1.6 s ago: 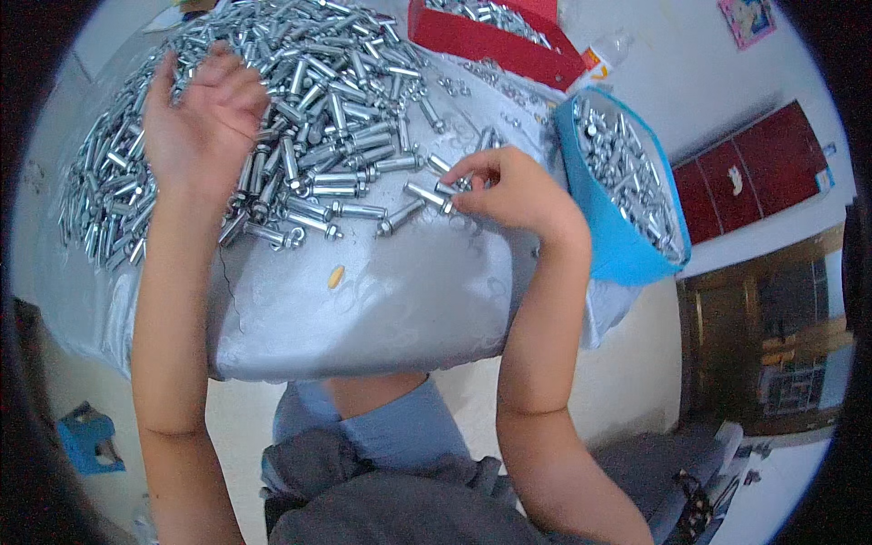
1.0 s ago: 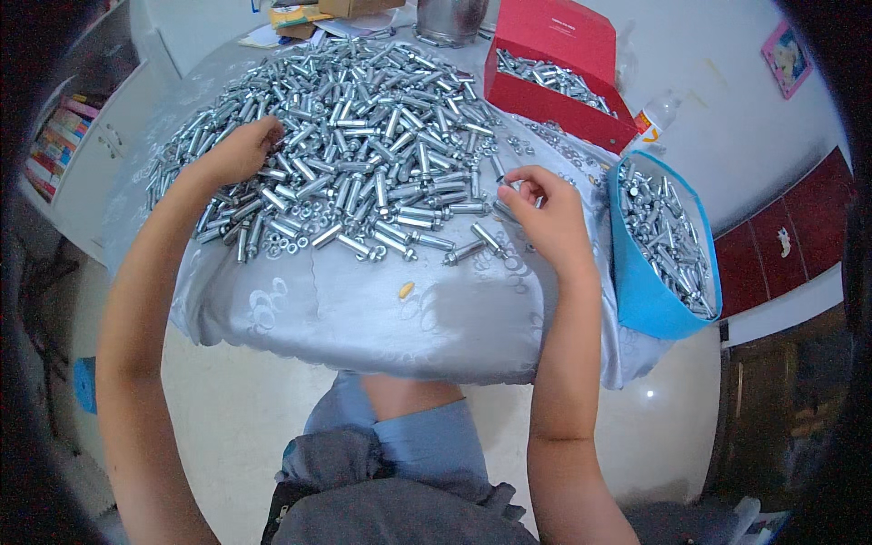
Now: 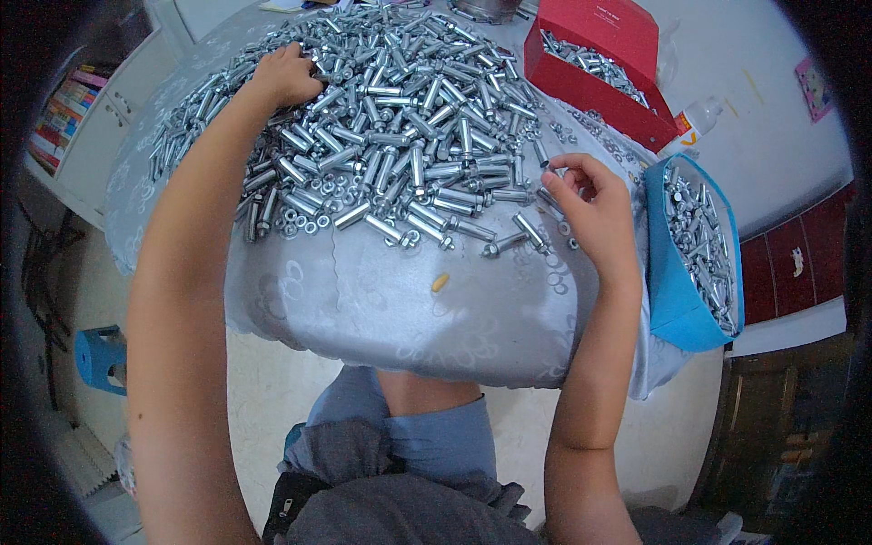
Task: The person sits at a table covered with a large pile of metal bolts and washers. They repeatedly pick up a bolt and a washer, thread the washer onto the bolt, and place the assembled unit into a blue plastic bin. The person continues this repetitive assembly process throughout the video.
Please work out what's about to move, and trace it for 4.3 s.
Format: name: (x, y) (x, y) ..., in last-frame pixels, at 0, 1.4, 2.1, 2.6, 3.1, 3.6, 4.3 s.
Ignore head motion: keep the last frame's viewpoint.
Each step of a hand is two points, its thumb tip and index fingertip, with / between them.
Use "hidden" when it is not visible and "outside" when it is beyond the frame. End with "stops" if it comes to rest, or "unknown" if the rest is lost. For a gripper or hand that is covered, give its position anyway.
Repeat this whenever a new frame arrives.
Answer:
threaded metal bolt: hidden hidden hidden (322, 45) (283, 33) (341, 56) (543, 188)
left hand: (317, 83)/(304, 70) (291, 89)/(307, 69) (300, 81)/(319, 57) (301, 68)/(319, 53) (289, 45)/(282, 32) (293, 39)/(288, 36) (517, 142)/(526, 149)
right hand: (551, 183)/(555, 170) (551, 186)/(555, 173) (551, 187)/(556, 173) (549, 186)/(556, 173) (552, 189)/(558, 176) (546, 189)/(553, 175) (574, 153)/(562, 135)

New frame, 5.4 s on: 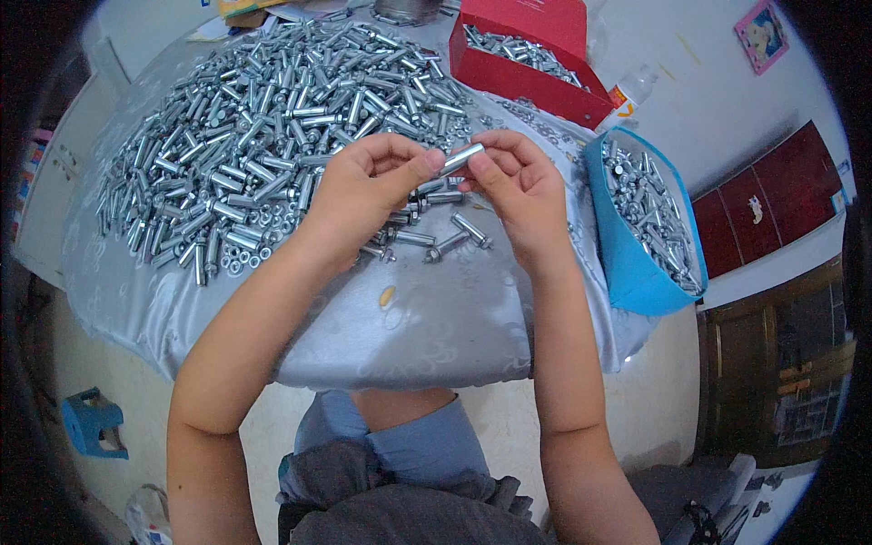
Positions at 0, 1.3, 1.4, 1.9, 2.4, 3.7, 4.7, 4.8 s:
metal anchor sleeve: (462, 158) hidden hidden hidden (422, 198) hidden hidden hidden
threaded metal bolt: (435, 170) hidden hidden hidden (442, 191) hidden hidden hidden
small metal washer: hidden (500, 226) (502, 226) (447, 186) (446, 188) hidden hidden hidden
small hex nut: hidden hidden hidden hidden hidden (569, 227) (512, 221) (475, 219)
left hand: (439, 159)/(431, 166) (426, 152)/(432, 186) (426, 155)/(433, 188) (433, 164)/(436, 186) (437, 164)/(430, 207) (427, 164)/(425, 192) (454, 200)/(450, 231) (460, 208)/(456, 243)
right hand: (475, 160)/(475, 140) (508, 225)/(525, 219) (505, 225)/(520, 218) (457, 192)/(458, 181) (452, 183)/(447, 177) (578, 232)/(574, 224) (520, 224)/(532, 184) (484, 230)/(494, 186)

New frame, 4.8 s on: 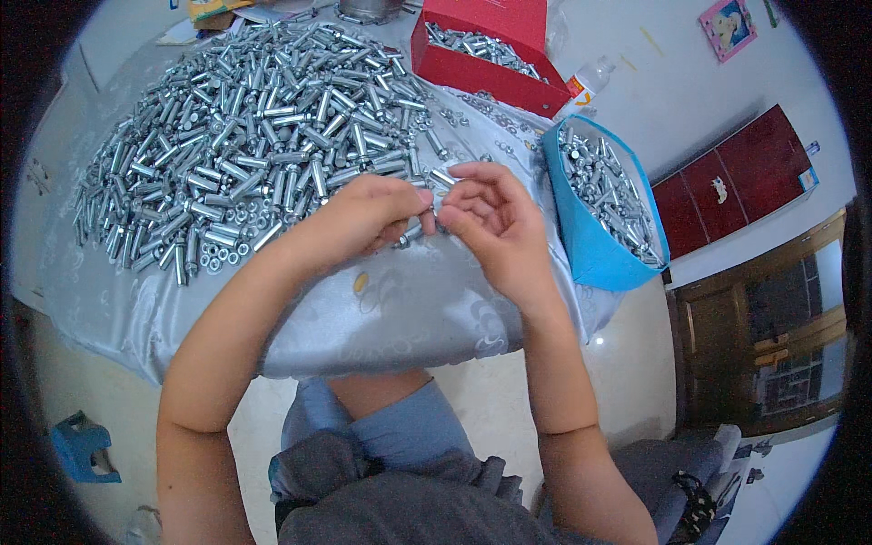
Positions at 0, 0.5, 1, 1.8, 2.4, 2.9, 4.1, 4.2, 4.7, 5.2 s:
metal anchor sleeve: hidden (418, 225) (415, 228) (394, 199) (381, 181) hidden (385, 185) (385, 186) hidden hidden
small hex nut: (440, 204) (442, 203) (438, 209) (415, 183) (399, 164) hidden hidden (400, 186) hidden hidden
left hand: (426, 195)/(423, 227) (436, 206)/(427, 242) (434, 199)/(435, 231) (421, 172)/(417, 203) (383, 144)/(394, 183) (373, 144)/(369, 148) (378, 152)/(370, 158) (377, 151)/(370, 157) (389, 155)/(388, 162) (405, 170)/(397, 189)
right hand: (449, 214)/(457, 173) (450, 205)/(455, 182) (441, 215)/(440, 211) (473, 198)/(478, 184) (407, 175)/(401, 157) (405, 181)/(412, 176) (407, 199)/(412, 178) (402, 198)/(409, 180) (399, 196)/(408, 208) (493, 128)/(462, 179)

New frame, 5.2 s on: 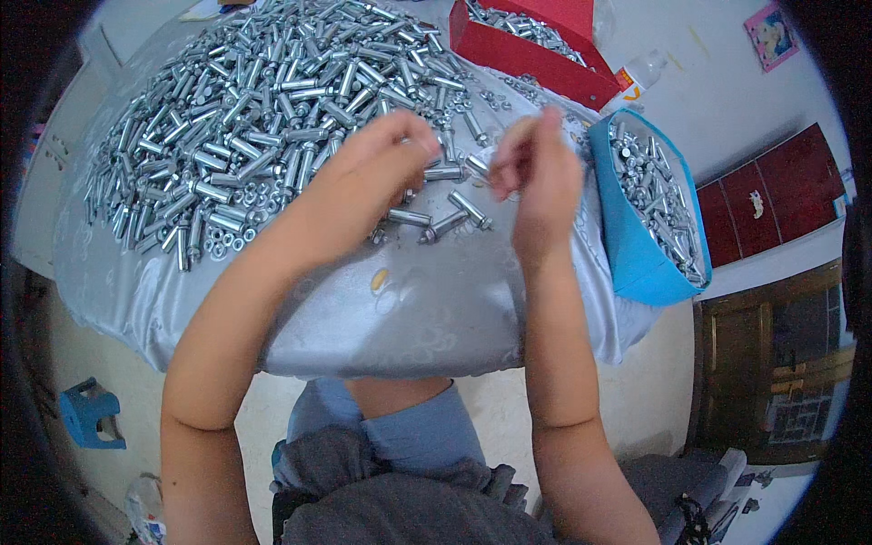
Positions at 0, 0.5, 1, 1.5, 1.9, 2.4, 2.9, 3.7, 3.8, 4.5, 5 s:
left hand: (435, 153)/(425, 175) (368, 58)/(438, 101) (360, 62)/(405, 104) (347, 64)/(389, 99) (348, 63)/(392, 100) (341, 62)/(393, 101) (341, 66)/(394, 100) (344, 67)/(395, 103) (344, 68)/(393, 103) (350, 66)/(396, 107) (403, 117)/(427, 161)
right hand: (543, 110)/(502, 168) (600, 110)/(576, 128) (567, 119)/(566, 121) (622, 120)/(615, 119) (627, 119)/(623, 116) (621, 117)/(616, 114) (607, 112)/(603, 110) (605, 111)/(600, 109) (605, 111)/(601, 109) (599, 110)/(597, 111) (578, 127)/(579, 125)

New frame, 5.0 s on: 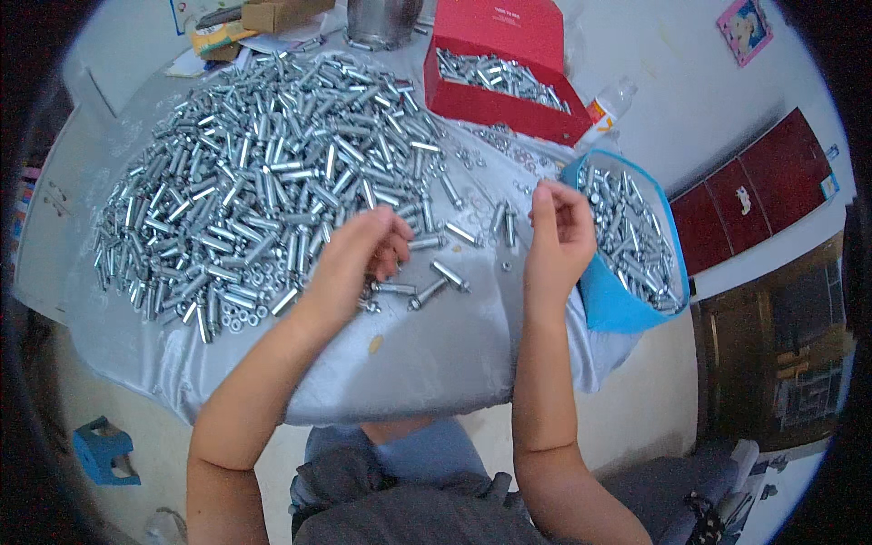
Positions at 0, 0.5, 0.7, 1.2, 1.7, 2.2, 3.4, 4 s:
left hand: (381, 208)/(407, 240) (446, 289)/(445, 286) (442, 281)/(441, 282) (421, 257)/(436, 274) (425, 267)/(429, 265) (429, 264)/(433, 265) (444, 285)/(445, 278) (447, 290)/(448, 283)
right hand: (541, 192)/(542, 189) (474, 126)/(481, 118) (405, 38)/(416, 35) (395, 50)/(399, 42) (376, 59)/(388, 48) (399, 66)/(405, 62) (291, 67)/(318, 66) (304, 66)/(315, 69)

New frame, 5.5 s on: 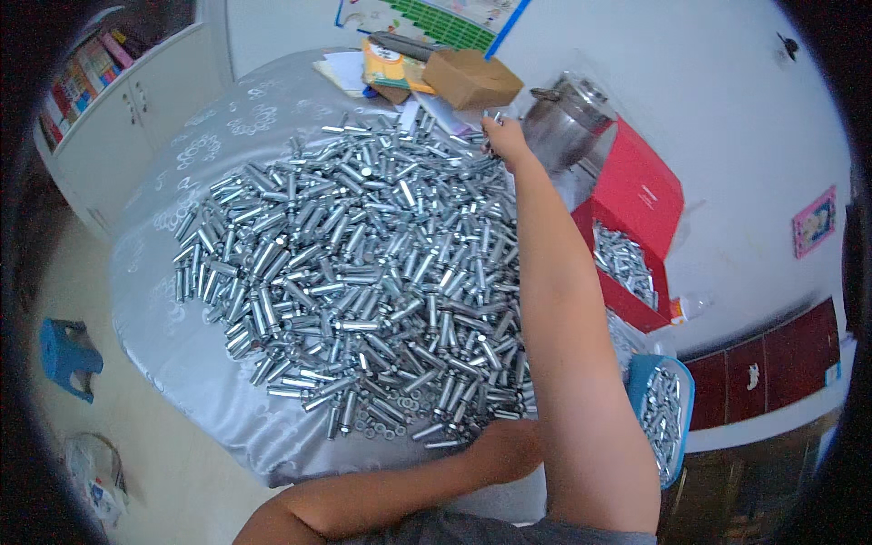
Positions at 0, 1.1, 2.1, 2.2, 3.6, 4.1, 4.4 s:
metal anchor sleeve: (495, 119) (624, 351) (632, 362) (634, 363) stops
handful of metal sleeves and bolts: (490, 142) (592, 393) (580, 409) stops
left hand: (541, 443)/(544, 433) (535, 378)/(527, 377) (515, 360)/(513, 349) (505, 339)/(504, 326) (334, 188)/(340, 173) (339, 187)/(362, 161) (350, 184)/(351, 165)
right hand: (477, 120)/(481, 127) (615, 354)/(608, 349) (626, 363)/(611, 367) (627, 364)/(613, 368) stops

